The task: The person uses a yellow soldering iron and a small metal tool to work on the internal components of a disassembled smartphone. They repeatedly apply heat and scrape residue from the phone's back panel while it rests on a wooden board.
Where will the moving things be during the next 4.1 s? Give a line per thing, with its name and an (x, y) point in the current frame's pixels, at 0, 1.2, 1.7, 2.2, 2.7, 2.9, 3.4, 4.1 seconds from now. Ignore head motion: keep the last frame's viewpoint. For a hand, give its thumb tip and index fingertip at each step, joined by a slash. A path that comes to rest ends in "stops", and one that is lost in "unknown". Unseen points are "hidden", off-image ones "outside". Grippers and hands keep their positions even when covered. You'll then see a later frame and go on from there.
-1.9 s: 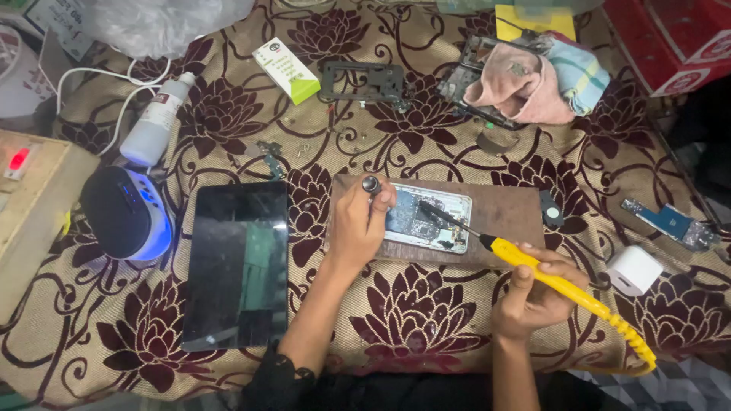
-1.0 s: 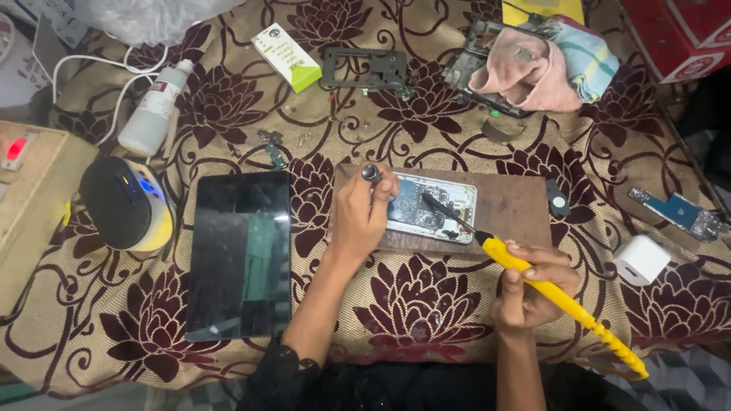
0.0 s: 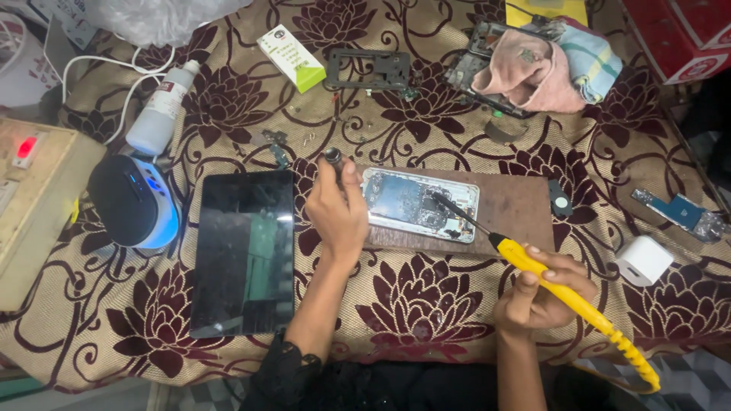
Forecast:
small metal tool: (335, 161) (365, 173) (371, 174) stops
left hand: (347, 163)/(348, 160) (377, 173)/(385, 184) (381, 176)/(386, 184) (381, 177)/(386, 184) (380, 176)/(386, 184) (381, 178)/(385, 184) (382, 178)/(387, 183) (382, 176)/(387, 190)
right hand: (532, 269)/(551, 274) (536, 268)/(553, 272) (535, 265)/(553, 268) (527, 264)/(546, 265) (530, 261)/(546, 266) (532, 260)/(547, 265) (531, 258)/(544, 263) (546, 263)/(559, 269)

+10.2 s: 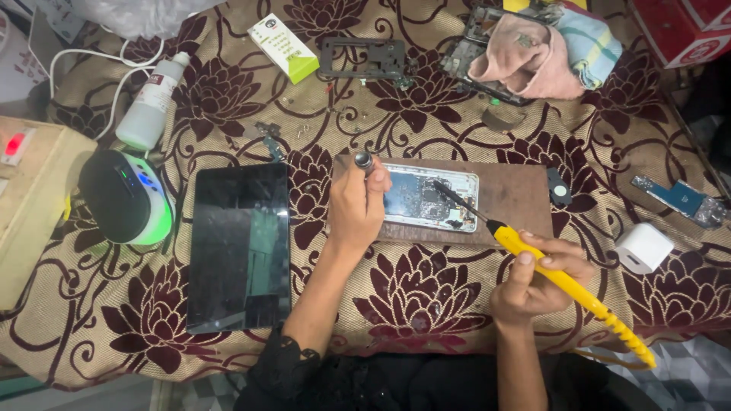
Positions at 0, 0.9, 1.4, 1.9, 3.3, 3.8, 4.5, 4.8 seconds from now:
right hand: (530, 250)/(541, 257) (527, 253)/(546, 261) (524, 251)/(543, 259) (523, 249)/(538, 259) (537, 254)/(553, 263) (536, 256)/(552, 265) (546, 257)/(564, 266) (543, 259)/(560, 268)

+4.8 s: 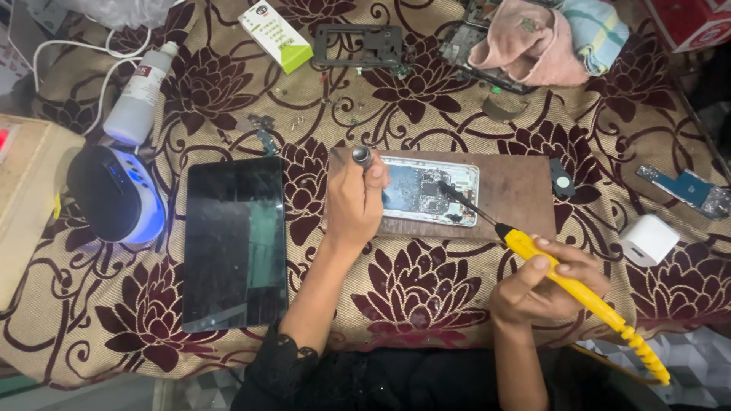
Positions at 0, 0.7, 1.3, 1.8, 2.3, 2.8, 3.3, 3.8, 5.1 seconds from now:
yellow soldering iron: (551, 267) (547, 271) (542, 273) (543, 276) (537, 261) (535, 265) (532, 264) (540, 257) (532, 256)
right hand: (547, 256)/(565, 266) (544, 257)/(556, 266) (536, 255)/(553, 266) (532, 257)/(551, 263) (527, 249)/(551, 259) (526, 251)/(551, 262) (519, 248)/(545, 262) (518, 242)/(541, 251) (519, 244)/(544, 253)

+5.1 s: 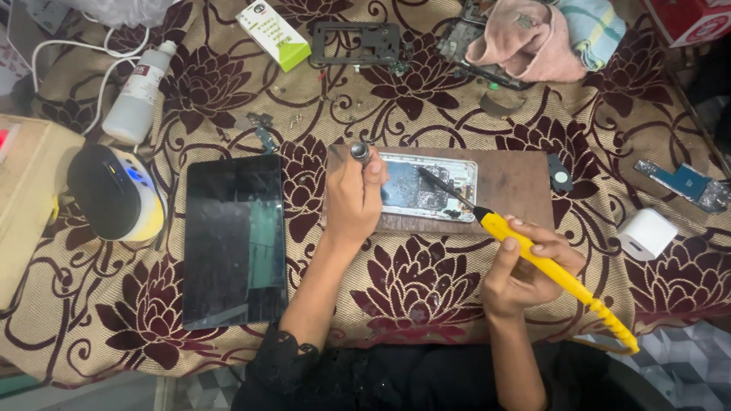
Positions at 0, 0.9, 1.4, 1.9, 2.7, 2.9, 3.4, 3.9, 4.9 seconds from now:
yellow soldering iron: (528, 249) (526, 252) (528, 253) (552, 262) (552, 256) (548, 255) (542, 258) stops
right hand: (514, 237)/(539, 246) (509, 234)/(530, 246) (510, 236)/(532, 247) (551, 252)/(569, 262) (548, 242)/(567, 254) (543, 240)/(558, 255) (538, 244)/(555, 257) (537, 243)/(555, 256) (530, 237)/(551, 255)

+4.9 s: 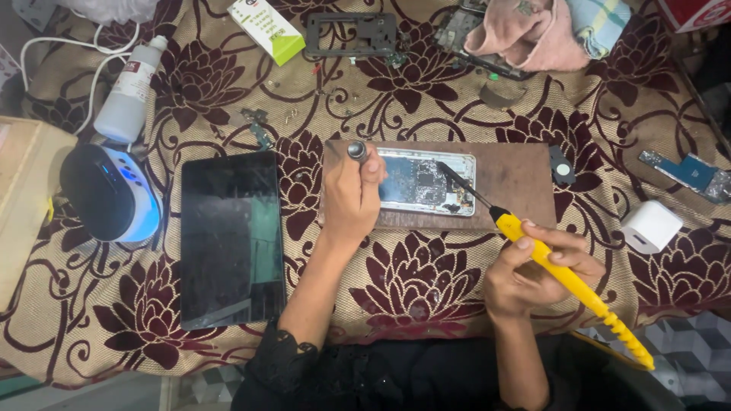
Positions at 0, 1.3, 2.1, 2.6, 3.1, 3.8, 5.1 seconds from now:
right hand: (531, 233)/(553, 252) (549, 240)/(569, 257) (538, 240)/(562, 257) (536, 237)/(560, 253) (536, 239)/(561, 255) (537, 239)/(563, 252) (539, 247)/(561, 261)

